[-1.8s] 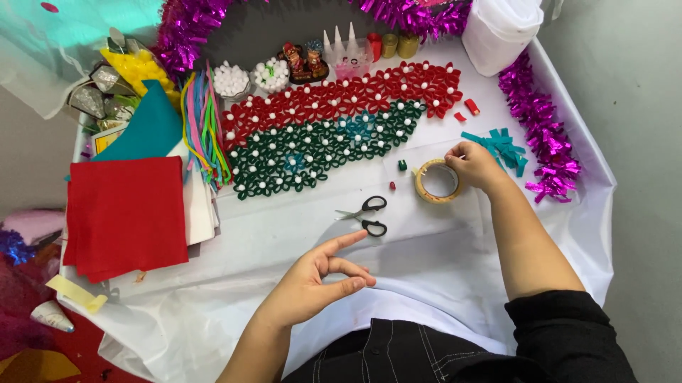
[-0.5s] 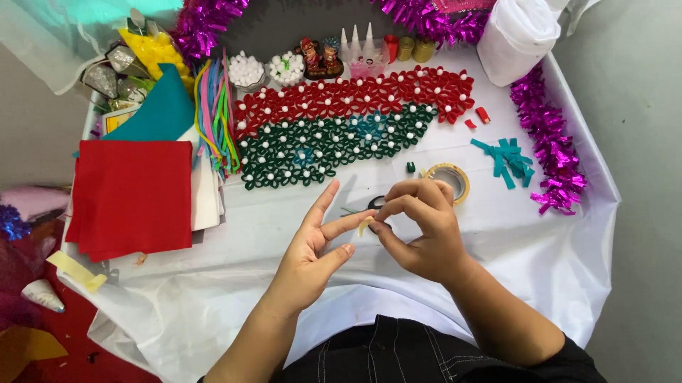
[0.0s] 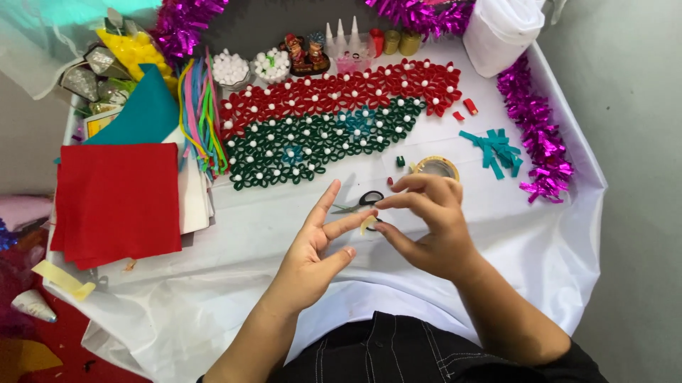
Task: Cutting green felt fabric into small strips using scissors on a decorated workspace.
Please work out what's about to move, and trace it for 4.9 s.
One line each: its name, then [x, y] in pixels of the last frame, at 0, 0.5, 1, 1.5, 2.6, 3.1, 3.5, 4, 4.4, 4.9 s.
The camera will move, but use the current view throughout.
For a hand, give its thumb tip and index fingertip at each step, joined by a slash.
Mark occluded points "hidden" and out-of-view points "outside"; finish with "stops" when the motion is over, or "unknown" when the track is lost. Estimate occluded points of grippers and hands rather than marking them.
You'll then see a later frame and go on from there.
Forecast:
small strip of masking tape: [367, 223] hidden hidden hidden [596, 162] stops
left hand: [353, 249]/[336, 182] [344, 249]/[328, 184] [324, 243]/[308, 182] [313, 240]/[297, 177] [331, 253]/[301, 167] [314, 251]/[293, 180] [317, 248]/[299, 181] [315, 248]/[298, 183] [316, 255]/[298, 182] [318, 269]/[308, 179]
right hand: [375, 223]/[380, 208] [529, 150]/[534, 155] [592, 159]/[615, 151] [544, 131]/[566, 131] [362, 217]/[361, 217] [440, 156]/[441, 158] [450, 157]/[450, 158] [445, 158]/[447, 159] [443, 151]/[452, 147] [354, 224]/[349, 216]

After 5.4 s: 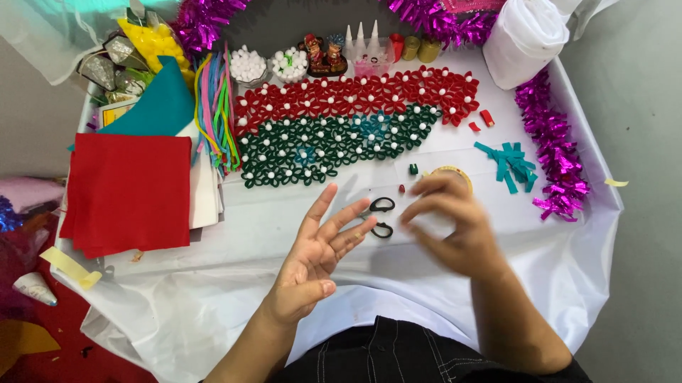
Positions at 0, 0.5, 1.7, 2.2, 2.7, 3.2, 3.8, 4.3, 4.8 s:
left hand: [336, 282]/[333, 190] [329, 277]/[327, 186] [336, 277]/[336, 187] [332, 286]/[336, 193] [326, 271]/[331, 190] [325, 267]/[330, 190] [318, 254]/[319, 192] [262, 248]/[248, 220] [229, 251]/[213, 227]
right hand: [405, 222]/[404, 219] [467, 172]/[466, 173] [373, 242]/[366, 228] [418, 211]/[418, 210] [470, 177]/[470, 177] [469, 176]/[469, 175] [472, 170]/[478, 169] [476, 130]/[479, 117] [468, 126]/[472, 111]

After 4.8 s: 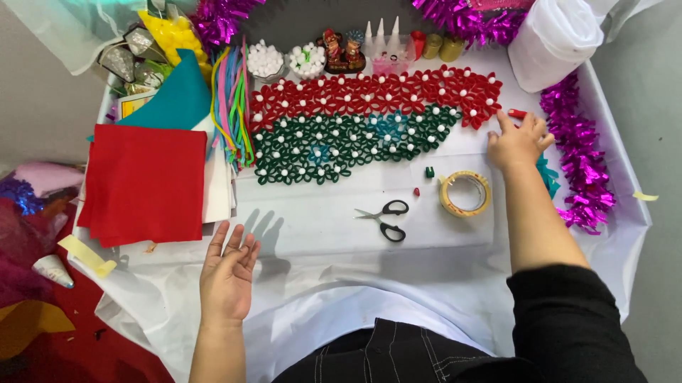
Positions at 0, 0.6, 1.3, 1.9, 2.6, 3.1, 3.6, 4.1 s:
red felt sheets: [145, 183] [145, 183] [49, 175] [3, 191] [33, 123] [146, 134] stops
large green felt sheet: hidden hidden [160, 237] [160, 237] [160, 237] [160, 237] [156, 233] [123, 227]
white felt sheet: [217, 189] [217, 189] [217, 189] [217, 189] [217, 189] [217, 189] [168, 205] [162, 198]
left hand: [243, 249]/[227, 224] [235, 237]/[214, 219] [70, 228]/[53, 230] [37, 243]/[20, 266] [110, 185]/[100, 148] [170, 241]/[128, 237] [139, 215]/[132, 220] [136, 185]/[96, 222]
right hand: [492, 132]/[497, 115] [389, 229]/[390, 207] [388, 229]/[387, 213] stops

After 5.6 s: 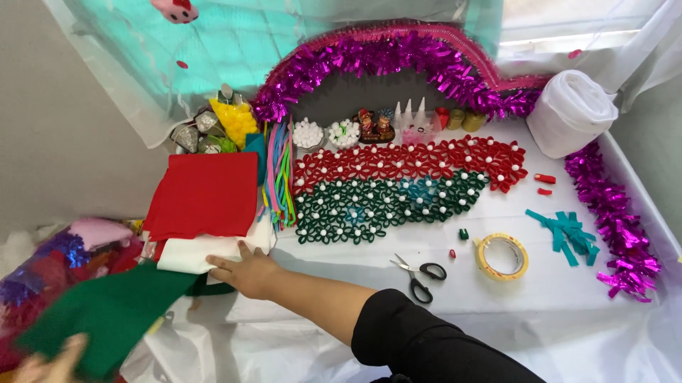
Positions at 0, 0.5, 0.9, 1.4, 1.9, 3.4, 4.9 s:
black-handled scissors: [419, 276] [419, 276] [419, 276] [419, 276] [419, 276] [419, 276] [517, 300]
large green felt sheet: [107, 314] [111, 325] [120, 350] [291, 337] [376, 367] outside [401, 370]
white felt sheet: [208, 251] [208, 255] [221, 278] stops
right hand: [248, 275]/[213, 272] [259, 287]/[220, 276] outside/[199, 298] [339, 283]/[339, 254] [409, 282]/[399, 267] [432, 311]/[433, 308] [445, 319]/[487, 271]

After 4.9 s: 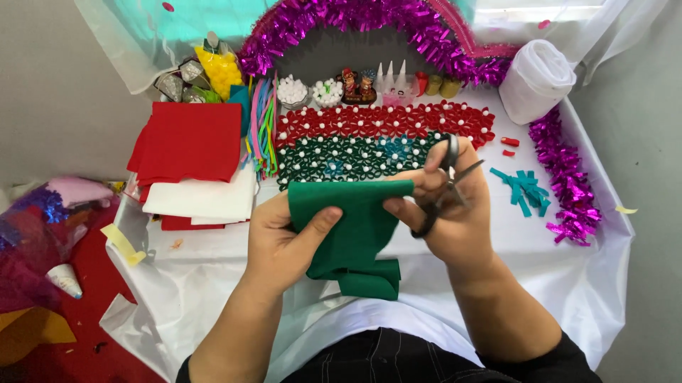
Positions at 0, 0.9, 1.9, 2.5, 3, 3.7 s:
black-handled scissors: [448, 186] [461, 273] [450, 272] [458, 290] [459, 296] [452, 302]
large green felt sheet: [350, 229] [367, 248] [361, 257] [374, 275] [386, 288] [393, 299]
left hand: [335, 212]/[336, 198] [372, 253]/[358, 228] [370, 252]/[354, 197] [384, 271]/[377, 213] [392, 293]/[393, 227] [402, 289]/[401, 271]
right hand: [393, 210]/[429, 171] [480, 306]/[451, 297] [466, 295]/[455, 297] [460, 310]/[453, 307] [467, 317]/[451, 314] [457, 323]/[444, 317]

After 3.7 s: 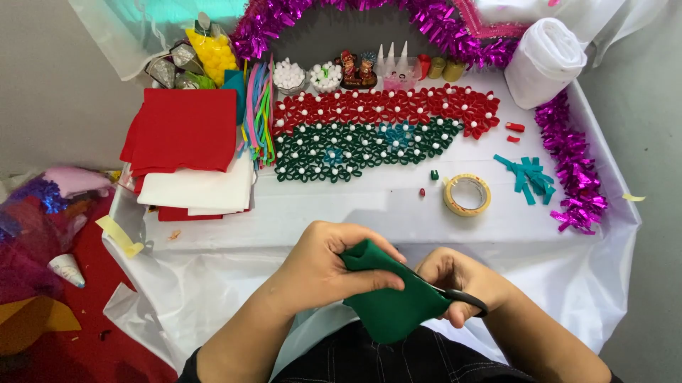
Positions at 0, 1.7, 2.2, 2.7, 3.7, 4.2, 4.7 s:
black-handled scissors: [453, 297] [473, 241] [455, 234] [445, 236] [451, 207] [465, 211] [469, 208]
large green felt sheet: [392, 296] hidden hidden hidden [173, 132] [217, 181] [205, 167]
right hand: [458, 321]/[444, 311] [487, 255]/[473, 278] [465, 247]/[457, 271] [449, 245]/[446, 268] [437, 224]/[428, 209] [456, 223]/[478, 205] [470, 223]/[486, 208]

